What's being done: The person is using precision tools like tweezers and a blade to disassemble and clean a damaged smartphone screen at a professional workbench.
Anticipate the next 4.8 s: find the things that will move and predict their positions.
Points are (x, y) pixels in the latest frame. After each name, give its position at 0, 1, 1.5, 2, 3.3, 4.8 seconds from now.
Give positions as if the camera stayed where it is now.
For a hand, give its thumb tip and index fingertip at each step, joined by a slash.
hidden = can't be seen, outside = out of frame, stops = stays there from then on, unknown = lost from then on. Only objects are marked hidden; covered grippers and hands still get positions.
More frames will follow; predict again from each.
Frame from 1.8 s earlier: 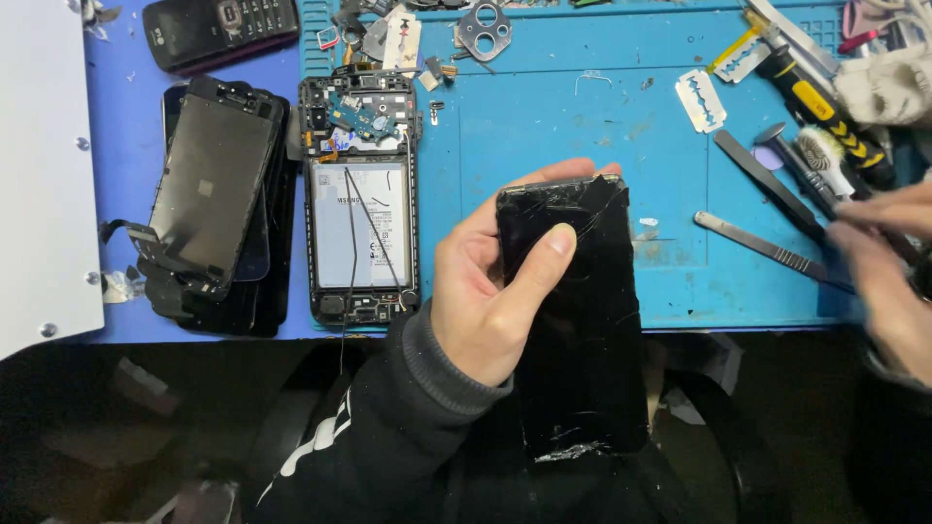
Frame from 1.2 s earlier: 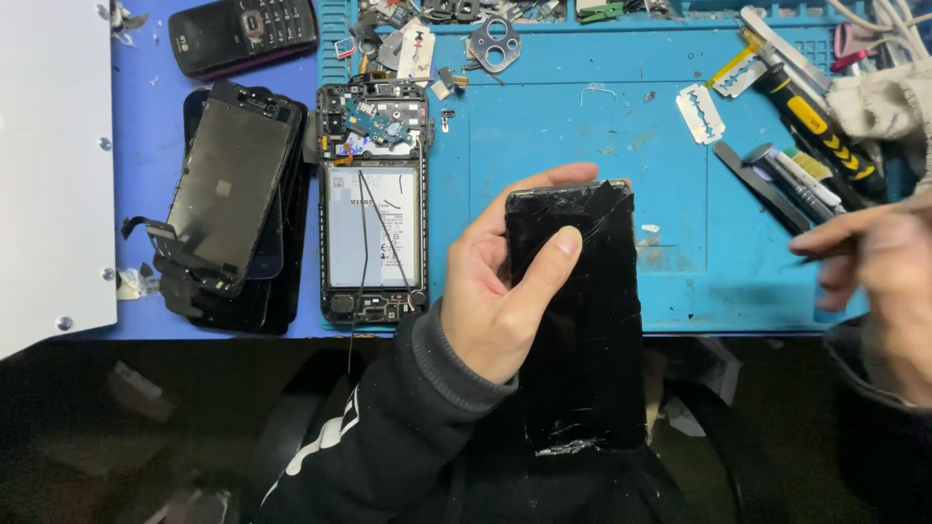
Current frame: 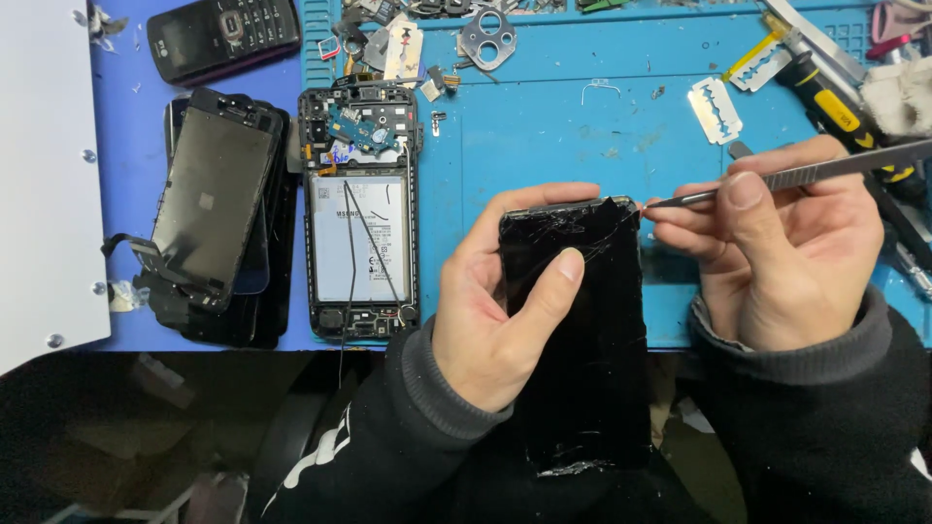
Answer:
cracked black smartphone screen: (580, 335) (584, 336) (590, 345) (594, 343) (600, 352) (594, 347)
right hand: (740, 174)/(749, 164) (733, 177)/(739, 197) (726, 177)/(730, 187) (724, 179)/(733, 186) (721, 178)/(729, 210) (714, 186)/(727, 206)

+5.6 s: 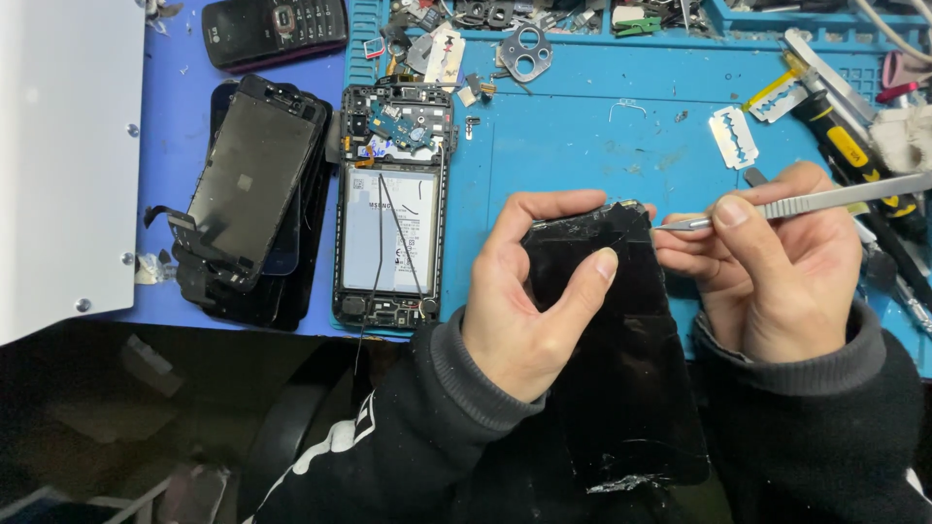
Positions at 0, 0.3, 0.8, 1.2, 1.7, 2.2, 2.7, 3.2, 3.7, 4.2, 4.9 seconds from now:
cracked black smartphone screen: (617, 346) (614, 343) (613, 332) (601, 325) (609, 353) (617, 370) (609, 365) (608, 361) (616, 351) (615, 346) (609, 352)
steel scalpel: (801, 204) (800, 203) (832, 224) (699, 327) (701, 362) (762, 385) outside (873, 187) (811, 197) (799, 204) (796, 204)
left hand: (612, 261)/(598, 205) (613, 261)/(601, 205) (595, 248)/(579, 191) (576, 240)/(556, 181) (594, 256)/(578, 195) (611, 273)/(594, 208) (614, 278)/(595, 196) (614, 273)/(605, 223) (609, 261)/(599, 218) (617, 262)/(607, 218) (620, 270)/(605, 227)
right hand: (732, 203)/(746, 217) (736, 201)/(747, 213) (725, 215)/(755, 212) (713, 300)/(687, 267) (701, 333)/(693, 300) (698, 341)/(691, 291) (857, 285)/(872, 255) (795, 188)/(809, 153) (734, 202)/(758, 195) (741, 201)/(759, 196) (729, 213)/(751, 216)

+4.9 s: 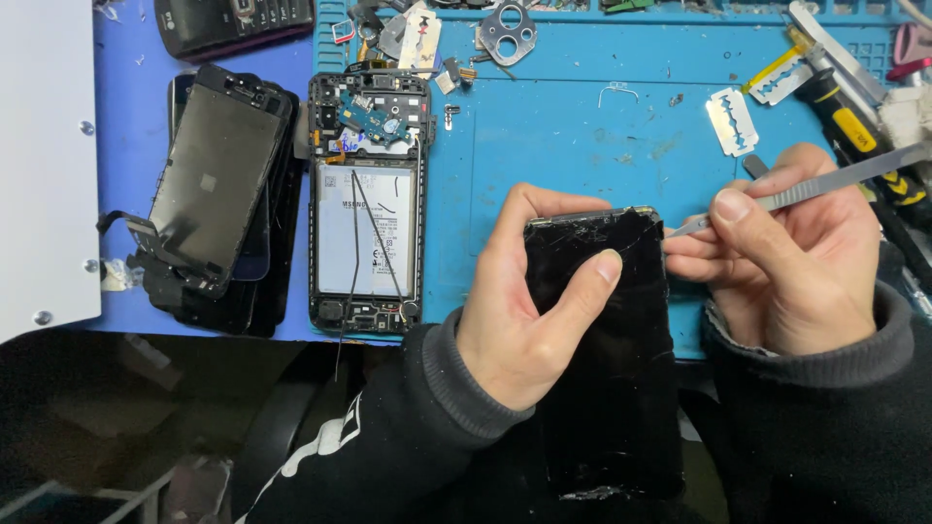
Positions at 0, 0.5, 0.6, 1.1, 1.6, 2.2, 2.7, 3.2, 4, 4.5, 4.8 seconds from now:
cracked black smartphone screen: (604, 352) (601, 359) (604, 355) (618, 354) (622, 356) (624, 351) (627, 353) (627, 349) (620, 352) stops
steel scalpel: (804, 191) (801, 193) (801, 193) (807, 192) (807, 197) (806, 198) (806, 201) (809, 205) (875, 207) (744, 220) (728, 223)
right hand: (732, 201)/(755, 204) (730, 205)/(756, 212) (730, 204)/(756, 213) (737, 189)/(754, 203) (731, 183)/(743, 209) (734, 185)/(748, 206) (733, 185)/(747, 204) (739, 181)/(755, 191) (871, 166)/(819, 172) (653, 237)/(682, 218) (669, 235)/(699, 229)

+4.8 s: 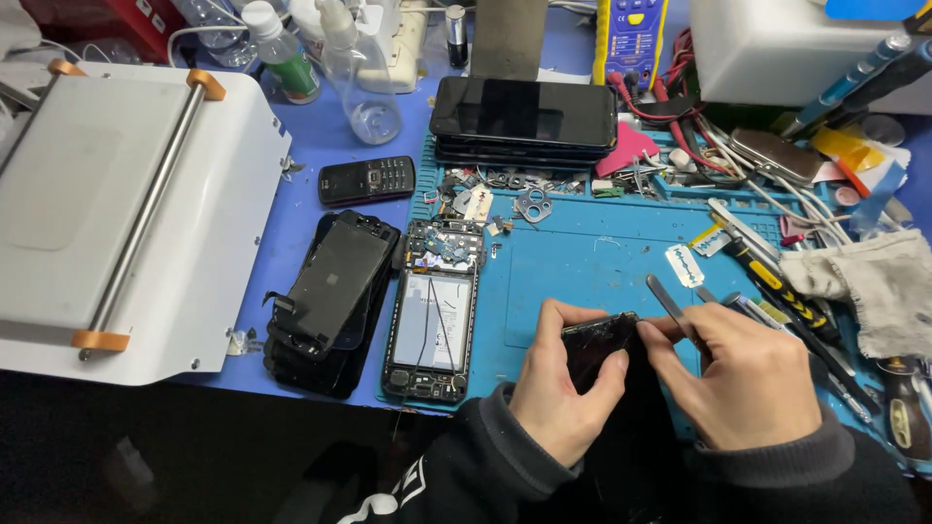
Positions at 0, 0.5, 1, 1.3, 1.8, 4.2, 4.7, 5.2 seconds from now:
steel scalpel: (686, 327) (673, 329) (702, 329) (741, 314) (777, 350) hidden hidden hidden
left hand: (625, 358)/(596, 323) (628, 364)/(600, 326) (634, 371)/(616, 330) (628, 371)/(612, 332) (619, 356)/(604, 319) (623, 352)/(607, 312) (621, 335)/(599, 316) (608, 330)/(596, 305)
right hand: (650, 335)/(669, 332) (647, 348)/(672, 338) (667, 359)/(681, 337) (708, 334)/(727, 307) (738, 351)/(743, 338) unknown

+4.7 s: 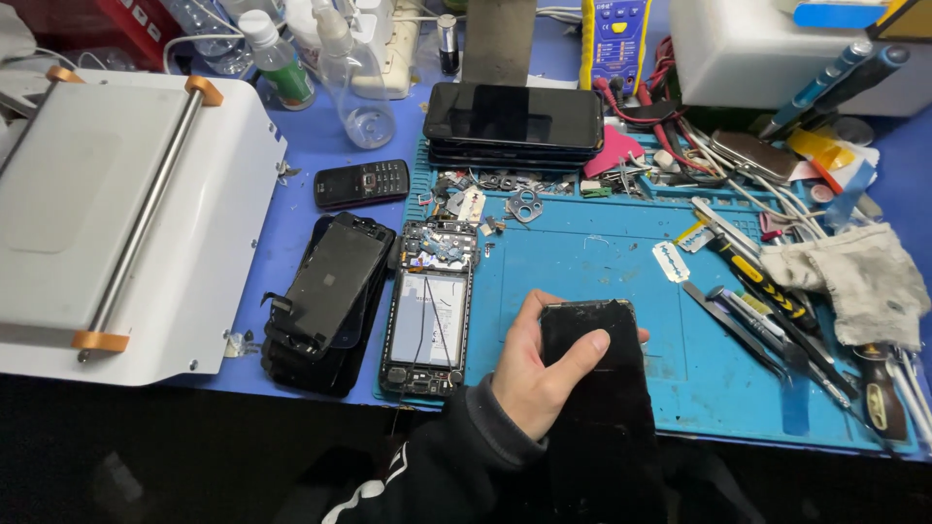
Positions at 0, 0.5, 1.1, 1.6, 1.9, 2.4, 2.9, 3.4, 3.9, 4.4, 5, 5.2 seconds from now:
cracked black smartphone screen: (601, 415) (599, 410) (608, 388) (610, 373) (609, 374) (620, 373) (620, 374) (614, 377) stops
steel scalpel: hidden hidden (740, 296) (737, 304) (740, 301) (727, 308) stops
left hand: (605, 337)/(585, 320) (594, 333)/(582, 310) (602, 322)/(590, 301) (604, 316)/(588, 301) (603, 318)/(585, 302) (602, 315)/(586, 288) (604, 318)/(587, 291) (602, 317)/(592, 300) (596, 309)/(587, 300) stops

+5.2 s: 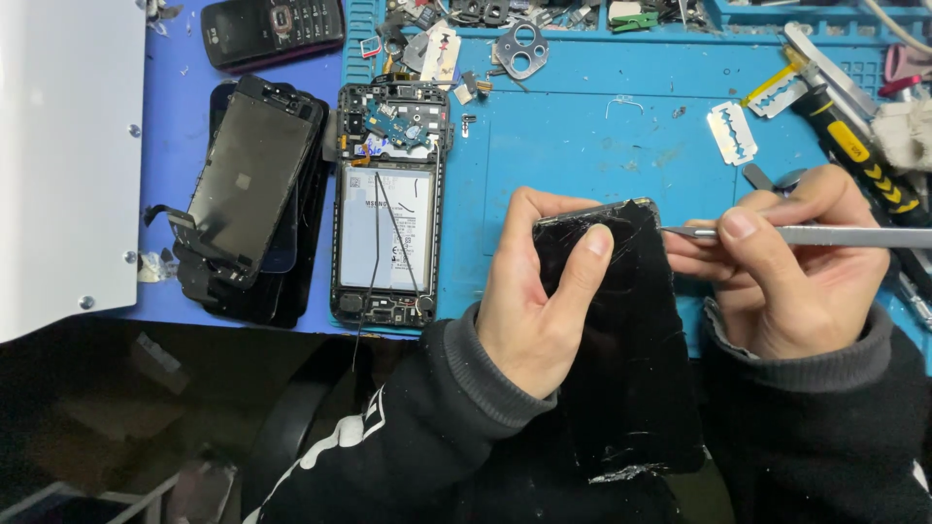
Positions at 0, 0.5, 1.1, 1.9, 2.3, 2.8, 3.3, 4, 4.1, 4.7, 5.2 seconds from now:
cracked black smartphone screen: (620, 339) (628, 357) (619, 350) (626, 356) (625, 344) (621, 349) stops
steel scalpel: (807, 236) (828, 237) (839, 238) (839, 243) (836, 228) (831, 245) (813, 242) (799, 253) (800, 249) (804, 257) (810, 246)
left hand: (604, 236)/(593, 217) (606, 244)/(592, 222) (606, 241)/(589, 221) (615, 246)/(594, 224) (610, 239)/(592, 218) (605, 246)/(588, 225) (605, 246)/(591, 223) (599, 244)/(584, 221) (598, 245)/(583, 222) (587, 244)/(576, 224) (586, 241)/(574, 219)
right hand: (739, 211)/(770, 231) (743, 211)/(774, 218) (738, 228)/(777, 238) (740, 224)/(781, 236) (746, 214)/(779, 221) (735, 222)/(768, 239) (745, 212)/(780, 223) (733, 216)/(779, 220) (732, 219)/(778, 223) (728, 235)/(768, 238) (748, 221)/(783, 229)

